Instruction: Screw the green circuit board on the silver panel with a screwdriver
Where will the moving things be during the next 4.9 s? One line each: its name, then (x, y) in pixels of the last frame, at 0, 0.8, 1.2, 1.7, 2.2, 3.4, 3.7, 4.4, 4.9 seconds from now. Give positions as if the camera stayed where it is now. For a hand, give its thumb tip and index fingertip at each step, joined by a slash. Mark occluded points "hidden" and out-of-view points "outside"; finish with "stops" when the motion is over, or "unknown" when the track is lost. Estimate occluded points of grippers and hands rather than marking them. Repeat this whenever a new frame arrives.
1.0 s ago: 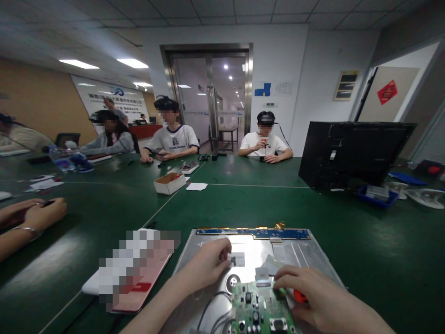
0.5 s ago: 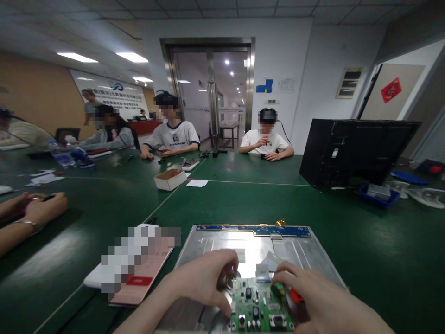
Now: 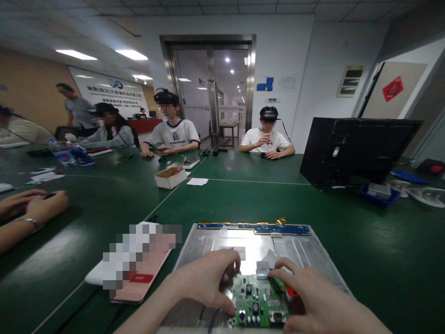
green circuit board: (259, 302) (260, 301) (260, 302) (260, 302) (263, 292) stops
orange and black screwdriver: (292, 291) (357, 261) (326, 269) (311, 273) (311, 264) (264, 233) stops
left hand: (231, 313)/(233, 278) (235, 314)/(237, 282) (235, 316)/(238, 280) (242, 299)/(238, 278) (244, 250)/(239, 256) (234, 254)/(240, 257) (233, 255)/(239, 259) (234, 249)/(239, 252) (247, 264)/(247, 259)
right hand: outside/(266, 278) (328, 247)/(315, 237) (319, 233)/(304, 249) (305, 240)/(296, 257) (303, 232)/(300, 249) (266, 227)/(271, 232) stops

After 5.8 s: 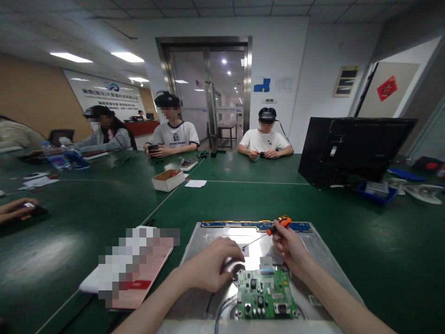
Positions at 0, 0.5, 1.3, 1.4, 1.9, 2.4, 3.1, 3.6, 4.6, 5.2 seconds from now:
green circuit board: (264, 294) (265, 294) (265, 292) (264, 283) (262, 289) (265, 293) stops
left hand: (228, 277)/(244, 268) (239, 291)/(255, 280) (235, 288)/(253, 279) (230, 286)/(252, 279) (237, 273)/(245, 276) (240, 317)/(254, 276) (239, 281)/(248, 265) (231, 248)/(238, 250) (231, 256)/(235, 262) (235, 262)/(239, 266)

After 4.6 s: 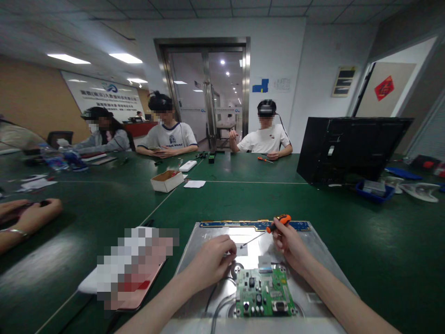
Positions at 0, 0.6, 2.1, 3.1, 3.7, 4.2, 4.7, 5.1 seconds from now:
orange and black screwdriver: (270, 228) (271, 229) (271, 228) (251, 238) (262, 230) stops
left hand: (229, 255)/(234, 261) (234, 261)/(237, 265) (239, 274)/(242, 276) (238, 276)/(245, 277) (240, 267)/(240, 268) (240, 270)/(243, 273) (238, 272)/(246, 274) (238, 274)/(242, 273)
right hand: (270, 216)/(275, 226) (270, 216)/(276, 226) (271, 215)/(276, 225) (250, 224)/(254, 234) (264, 219)/(267, 229) (266, 218)/(270, 229) (265, 219)/(269, 230) (264, 218)/(267, 227)

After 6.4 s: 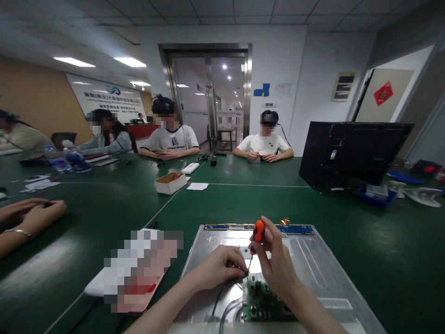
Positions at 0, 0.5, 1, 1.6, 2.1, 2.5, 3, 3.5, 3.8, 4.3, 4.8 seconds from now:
orange and black screwdriver: (257, 239) (254, 242) (253, 246) (251, 244) (250, 244) (250, 243) (244, 237) (246, 241) (248, 243) stops
right hand: (257, 242)/(262, 218) (254, 246)/(258, 222) (250, 249)/(253, 225) (251, 250)/(251, 222) (251, 252)/(250, 222) (250, 249)/(248, 224) (245, 242)/(237, 223) (250, 245)/(238, 231) (249, 241)/(241, 233) (253, 249)/(241, 241) (249, 246)/(244, 239)

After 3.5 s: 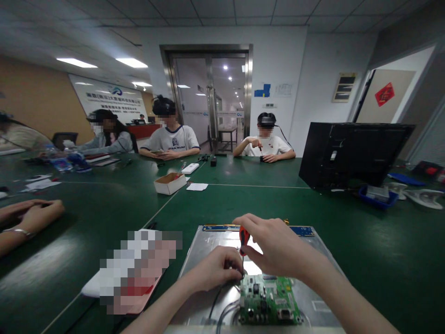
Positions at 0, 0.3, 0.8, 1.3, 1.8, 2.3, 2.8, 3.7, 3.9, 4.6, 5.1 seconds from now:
orange and black screwdriver: (244, 242) (246, 244) (247, 246) (248, 246) (248, 246) (249, 249) (250, 251) (252, 249) stops
right hand: (247, 247)/(235, 232) (247, 243)/(239, 234) (251, 251)/(238, 242) (247, 247)/(242, 240) (248, 248)/(241, 238) (253, 255)/(243, 244) (252, 256)/(246, 247) (254, 250)/(248, 244) (249, 251)/(249, 246) (258, 253)/(251, 246) (249, 250)/(248, 241)

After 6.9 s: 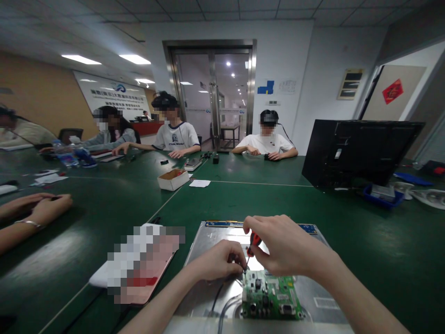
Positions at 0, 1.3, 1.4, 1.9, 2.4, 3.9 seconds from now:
right hand: (257, 251)/(249, 241) (251, 248)/(244, 238) (249, 246)/(246, 240) (253, 248)/(245, 240) (256, 254)/(244, 242) (252, 247)/(248, 240)

